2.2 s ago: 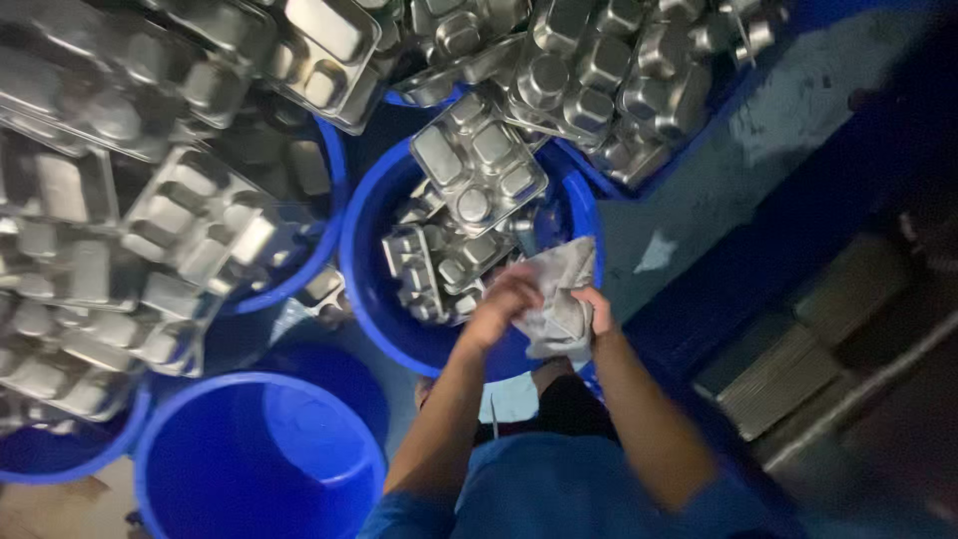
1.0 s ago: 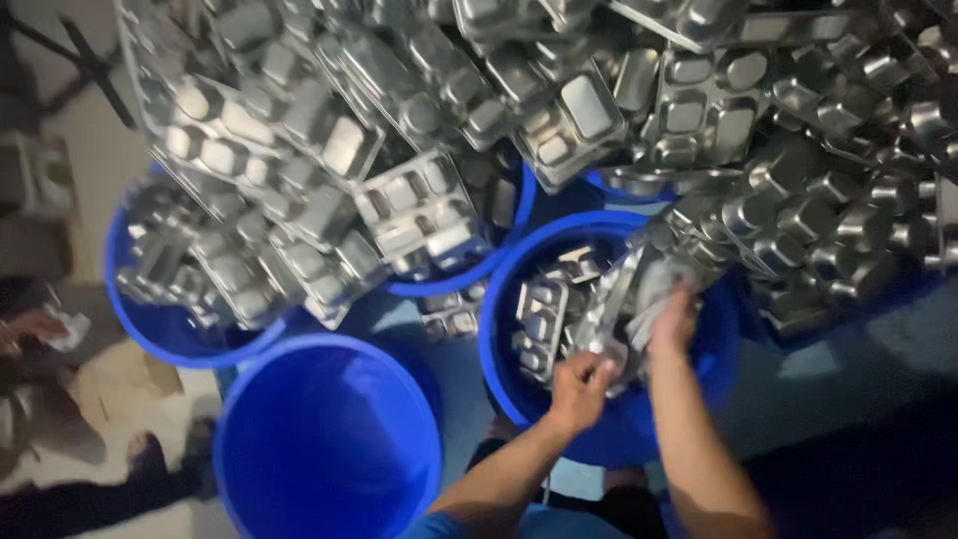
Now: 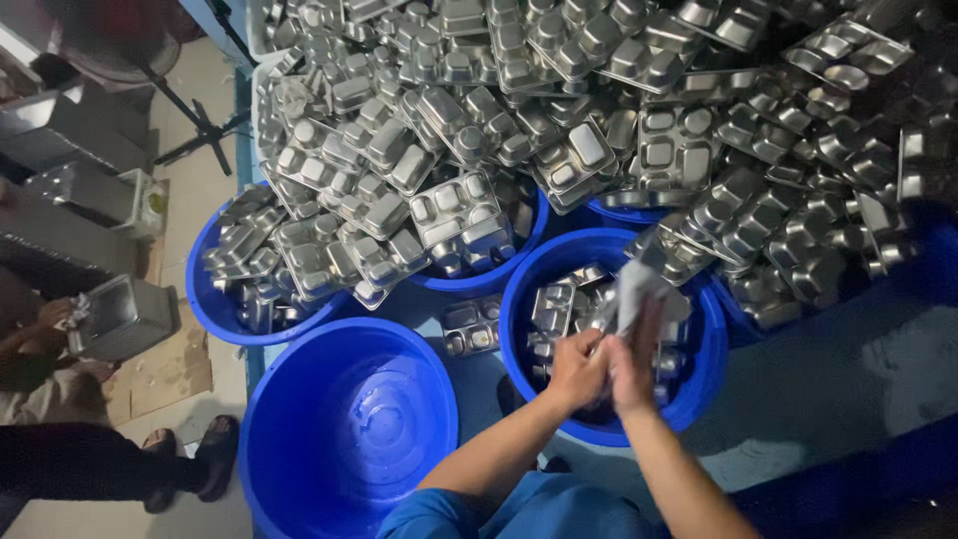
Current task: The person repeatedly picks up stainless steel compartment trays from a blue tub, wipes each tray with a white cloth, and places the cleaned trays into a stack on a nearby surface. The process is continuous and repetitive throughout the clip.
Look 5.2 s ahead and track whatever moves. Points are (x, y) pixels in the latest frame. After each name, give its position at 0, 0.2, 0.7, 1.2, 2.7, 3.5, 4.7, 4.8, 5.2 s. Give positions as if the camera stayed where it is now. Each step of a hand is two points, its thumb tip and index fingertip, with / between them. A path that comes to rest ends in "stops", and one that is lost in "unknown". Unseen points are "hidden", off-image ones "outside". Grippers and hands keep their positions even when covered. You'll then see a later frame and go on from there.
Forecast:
white cloth: (638, 296) (713, 265) (604, 341) (603, 304) (634, 315) (632, 320) (551, 388) (552, 364) (517, 312)
steel compartment tray: (621, 314) (652, 341) (594, 275) (541, 275) (530, 309) (558, 331) (469, 310) (460, 306) (476, 298)
left hand: (610, 341)/(602, 355) (650, 416)/(619, 416) (522, 318)/(531, 341) (433, 314)/(463, 317) (426, 315)/(453, 322) (523, 350)/(527, 367) (456, 334)/(447, 313) (449, 337)/(439, 311) (436, 341)/(442, 307)
right hand: (613, 341)/(646, 300) (722, 277)/(700, 260) (564, 398)/(589, 357) (545, 344)/(562, 306) (648, 287)/(633, 274) (659, 304)/(635, 279) (539, 355)/(534, 351) (568, 308)/(562, 302) (502, 332)/(519, 312)

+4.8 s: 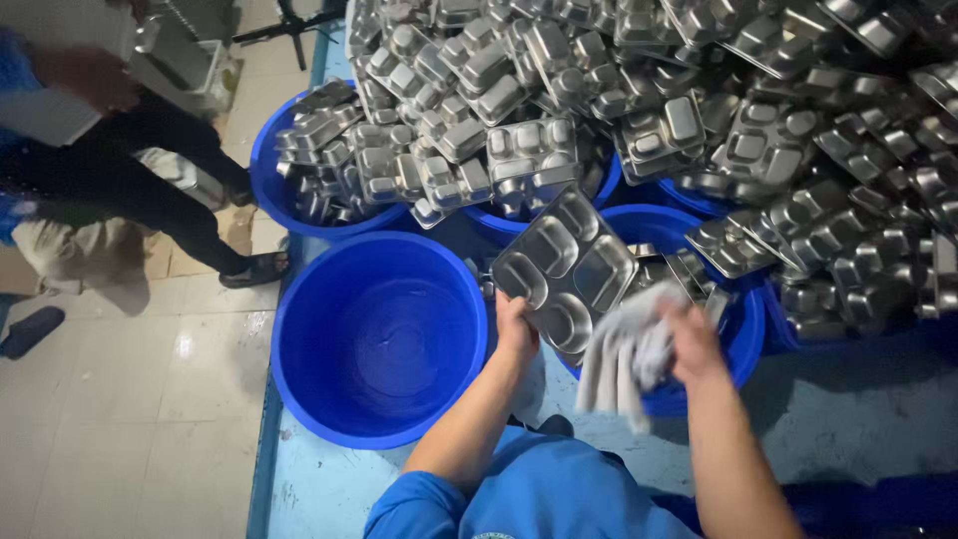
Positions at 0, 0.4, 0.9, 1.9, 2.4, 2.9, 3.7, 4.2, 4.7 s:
white cloth: (629, 353) (604, 292) (684, 273) (573, 304) (562, 337) (593, 314) (601, 330) (523, 473) outside
steel compartment tray: (566, 273) (587, 269) (624, 302) (624, 264) (594, 275) (566, 269) (503, 258) (571, 354) outside
left hand: (528, 299)/(520, 270) (524, 301)/(533, 268) (551, 323)/(569, 264) (566, 277)/(565, 254) (517, 277)/(532, 260) (515, 302)/(517, 257) (419, 293)/(440, 262) (466, 359)/(498, 341) outside
right hand: (663, 302)/(656, 294) (585, 308)/(603, 292) (659, 271)/(670, 246) (548, 322)/(569, 288) (561, 327)/(553, 322) (593, 301)/(588, 289) (616, 322)/(611, 313) (546, 445)/(559, 425) outside

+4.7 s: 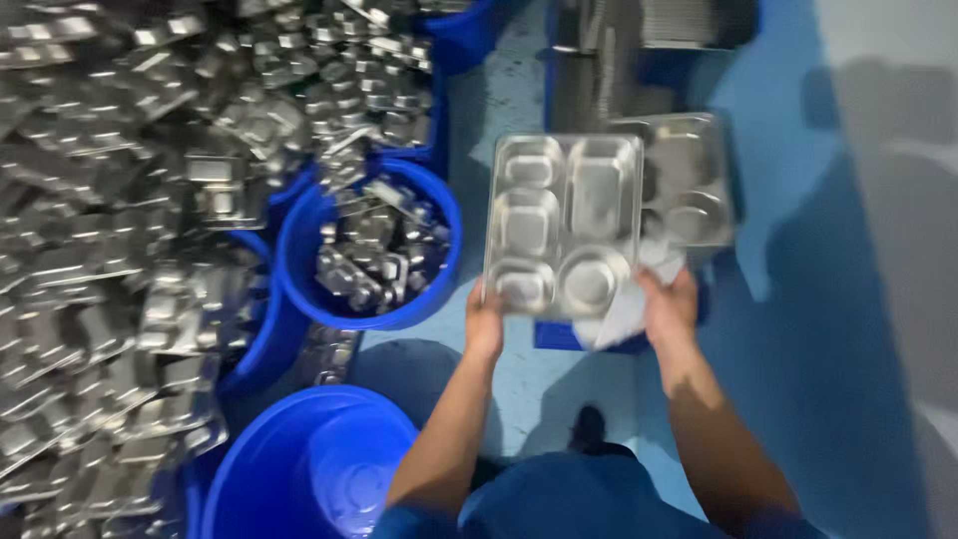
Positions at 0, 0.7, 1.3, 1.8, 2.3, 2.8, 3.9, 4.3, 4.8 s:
white cloth: (629, 299) (679, 168) (615, 230) (636, 173) (598, 218) (495, 270) (341, 304) (368, 231) (418, 223)
steel compartment tray: (564, 225) (658, 174) (668, 212) (681, 192) (668, 208) stops
left hand: (502, 296)/(502, 272) (593, 226)/(578, 202) (589, 199)/(608, 205) (601, 179)/(623, 184) (532, 206)/(577, 201) (458, 307)/(452, 284) (323, 312)/(340, 304) (381, 232)/(374, 220) (347, 229)/(350, 236)
right hand: (638, 271)/(649, 251) (667, 163)/(672, 145) (599, 229)/(610, 234) (617, 225)/(637, 189) (641, 194)/(620, 192) (501, 251)/(497, 245) (360, 310)/(351, 310) (385, 219)/(382, 224) (428, 217)/(425, 215)

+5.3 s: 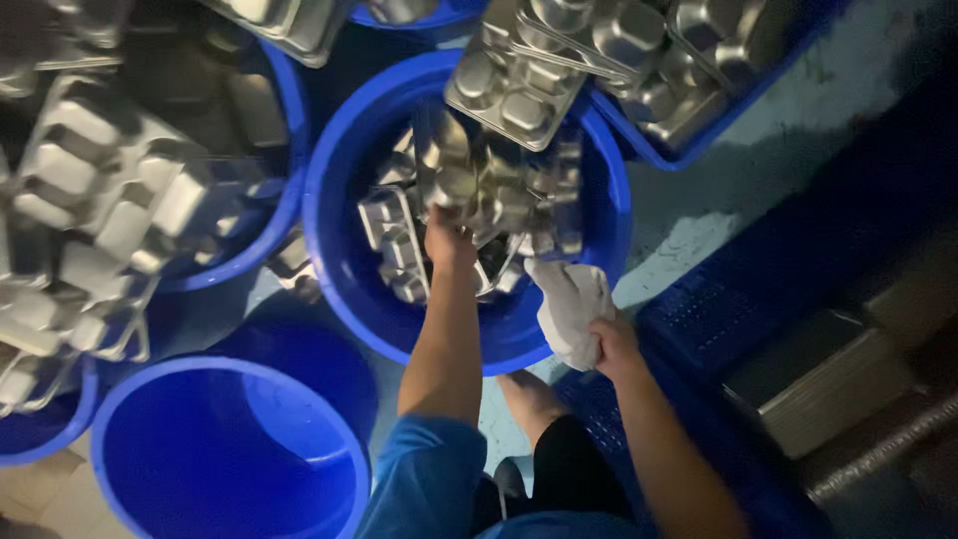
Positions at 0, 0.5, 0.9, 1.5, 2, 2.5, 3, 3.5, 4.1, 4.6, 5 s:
white cloth: (570, 310) (517, 285) (297, 414) outside outside outside outside outside outside outside outside
steel compartment tray: (472, 172) (417, 262) (343, 414) (129, 421) outside outside outside outside outside outside outside
left hand: (430, 197)/(443, 198) (270, 368)/(316, 318) (117, 526)/(185, 463) outside outside outside outside outside outside outside outside
right hand: (586, 320)/(582, 290) (531, 334)/(524, 282) (379, 513)/(328, 431) outside/(346, 525) outside outside outside outside outside outside outside

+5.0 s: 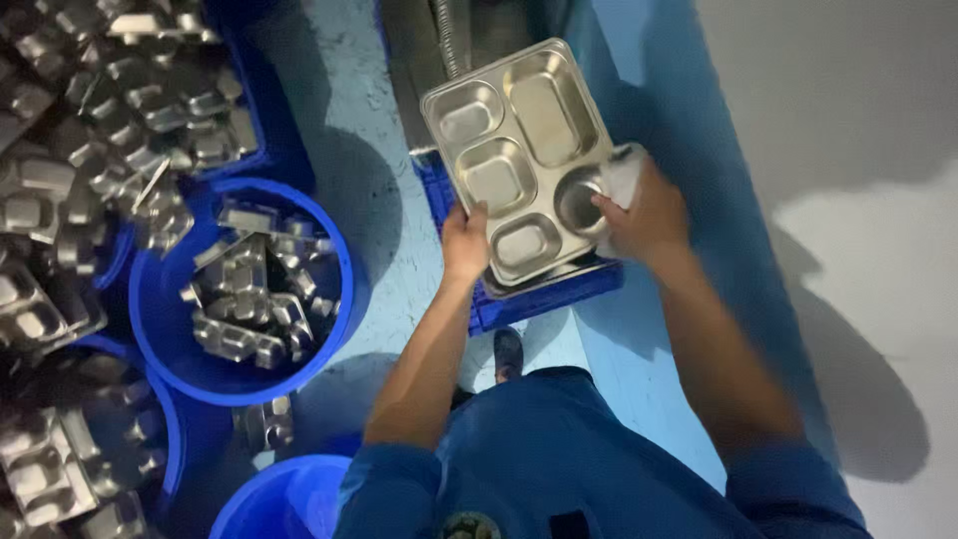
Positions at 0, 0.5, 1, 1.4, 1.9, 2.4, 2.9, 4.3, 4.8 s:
white cloth: (620, 187) (588, 213) (607, 279) (612, 285) (586, 282) (609, 258) (613, 279) (594, 240) (610, 246)
steel compartment tray: (521, 162) (540, 172) (558, 194) (556, 189) (560, 193) (559, 200) (564, 193) (571, 194) (550, 212)
left hand: (480, 202)/(479, 193) (498, 229)/(479, 181) (572, 256)/(562, 203) (566, 252)/(563, 203) (561, 252)/(564, 208) (570, 256)/(567, 206) (569, 259)/(575, 207) (551, 266)/(569, 228) (539, 267)/(541, 247)
right hand: (602, 194)/(646, 150) (575, 243)/(575, 217) (585, 284)/(587, 250) (587, 270)/(584, 252) (579, 256)/(584, 242) (574, 325)/(577, 259) (601, 275)/(615, 264) (585, 266)/(603, 249) (577, 280)/(617, 222)

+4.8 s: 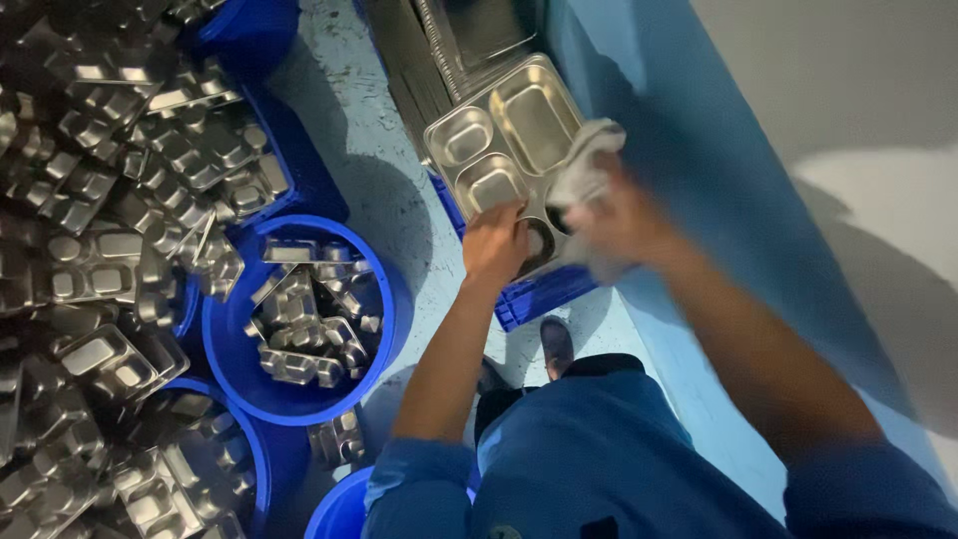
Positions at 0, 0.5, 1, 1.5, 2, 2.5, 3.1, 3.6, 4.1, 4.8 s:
white cloth: (587, 187) (566, 224) (428, 356) (317, 477) (245, 513) (242, 377) (299, 341) (317, 338) (345, 327) (323, 350)
steel compartment tray: (516, 165) (527, 173) (559, 243) (559, 243) (559, 243) hidden hidden hidden hidden hidden
steel compartment tray: (301, 367) (301, 367) (301, 367) (301, 367) (301, 367) (301, 367) (301, 367) (301, 367) (301, 367) (289, 341)
left hand: (525, 222)/(524, 202) (524, 233)/(526, 218) (315, 381)/(387, 323) (306, 505)/(289, 488) outside/(224, 536) (252, 452)/(254, 451) (306, 350)/(317, 341) (344, 334)/(331, 327) (354, 350)/(352, 349) (380, 383)/(380, 381)
right hand: (562, 228)/(588, 162) (547, 241)/(584, 229) (483, 341)/(425, 303) (334, 444)/(301, 433) (190, 459)/(182, 456) (191, 290)/(182, 285) (280, 317)/(278, 314) (330, 329)/(324, 322) (340, 326)/(342, 331) (300, 332)/(308, 325)

